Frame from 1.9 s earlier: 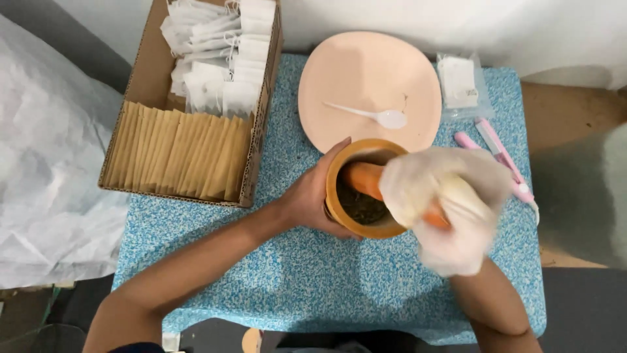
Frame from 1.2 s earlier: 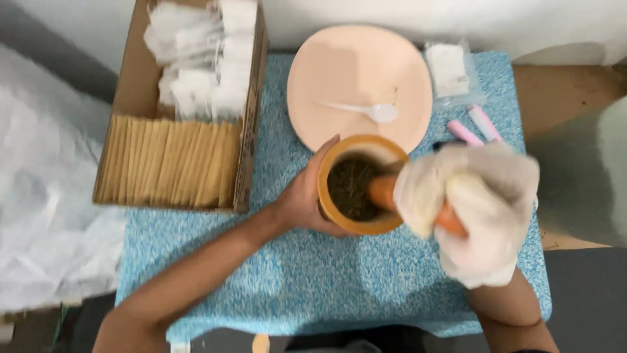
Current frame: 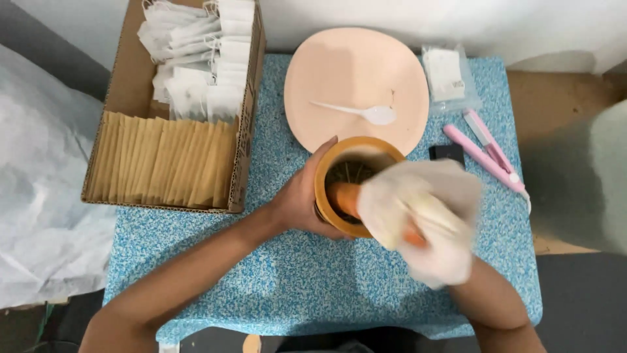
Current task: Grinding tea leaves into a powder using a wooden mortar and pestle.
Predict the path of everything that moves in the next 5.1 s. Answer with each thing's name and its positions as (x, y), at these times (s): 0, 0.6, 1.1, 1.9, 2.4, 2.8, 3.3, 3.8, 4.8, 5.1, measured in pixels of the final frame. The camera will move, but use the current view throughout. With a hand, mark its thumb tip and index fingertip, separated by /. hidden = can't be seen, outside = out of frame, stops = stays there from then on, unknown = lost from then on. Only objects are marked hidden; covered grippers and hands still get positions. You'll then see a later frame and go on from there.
orange wooden pestle: (376, 212) (379, 192) (398, 202) (385, 193) (397, 193) (385, 196) (380, 206) (373, 201) (367, 195) (389, 193)
right hand: (395, 202)/(413, 226) (395, 192)/(399, 221) (413, 177)/(406, 222) (397, 181)/(396, 222) (400, 172)/(399, 208) (387, 185)/(387, 218) (392, 194)/(390, 225) (372, 198)/(389, 230) (384, 200)/(387, 226) (394, 199)/(401, 228)

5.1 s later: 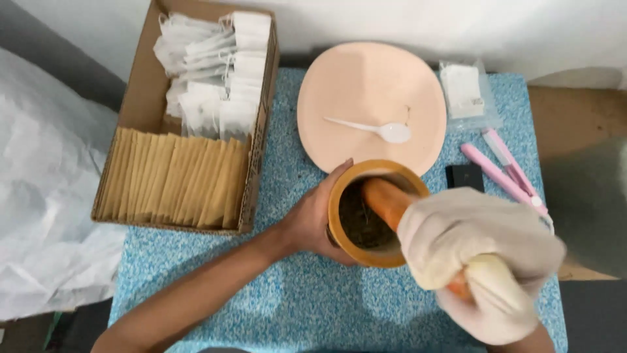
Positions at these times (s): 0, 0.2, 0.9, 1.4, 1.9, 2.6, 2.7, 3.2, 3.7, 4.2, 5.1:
orange wooden pestle: (416, 233) (429, 235) (418, 261) (404, 246) (408, 237) (428, 245) (417, 230) (413, 235) (420, 231) (439, 250) (421, 236)
right hand: (422, 240)/(430, 274) (432, 228)/(443, 276) (427, 243)/(429, 284) (412, 241)/(420, 275) (408, 245)/(432, 264) (437, 217)/(436, 270) (430, 202)/(435, 256) (421, 264)/(442, 276) (438, 236)/(462, 220) (444, 197)/(441, 260) (446, 198)/(431, 243)

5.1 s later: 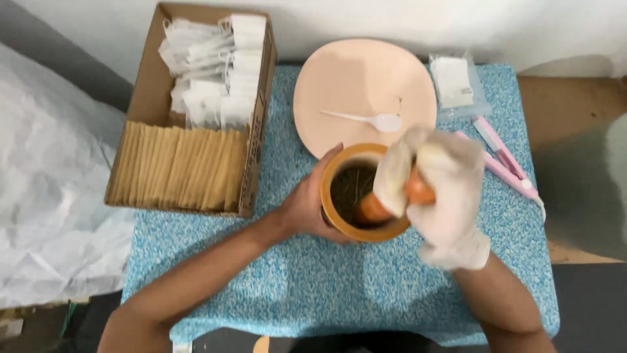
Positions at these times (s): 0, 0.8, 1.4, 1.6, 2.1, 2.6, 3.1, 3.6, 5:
orange wooden pestle: (396, 198) (378, 211) (394, 214) (392, 204) (380, 192) (382, 197) (388, 203) (393, 194) (378, 196)
right hand: (415, 161)/(405, 204) (394, 197)/(388, 219) (404, 176)/(395, 216) (406, 163)/(398, 205) (399, 175)/(398, 186) (403, 171)/(384, 191) (417, 160)/(403, 194) (392, 160)/(384, 200) (452, 162)/(416, 198)

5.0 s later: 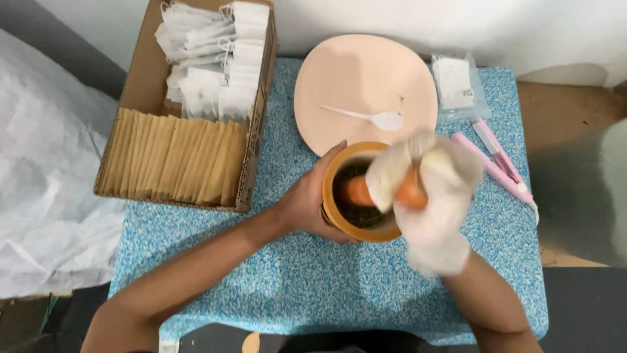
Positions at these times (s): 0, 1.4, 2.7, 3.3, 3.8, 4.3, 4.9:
orange wooden pestle: (384, 192) (402, 221) (406, 186) (394, 204) (393, 209) (391, 188) (398, 199)
right hand: (462, 160)/(423, 195) (442, 189)/(431, 221) (435, 148)/(406, 176) (415, 166)/(383, 212) (430, 198)/(380, 216) (422, 168)/(377, 195) (424, 176)/(383, 210)

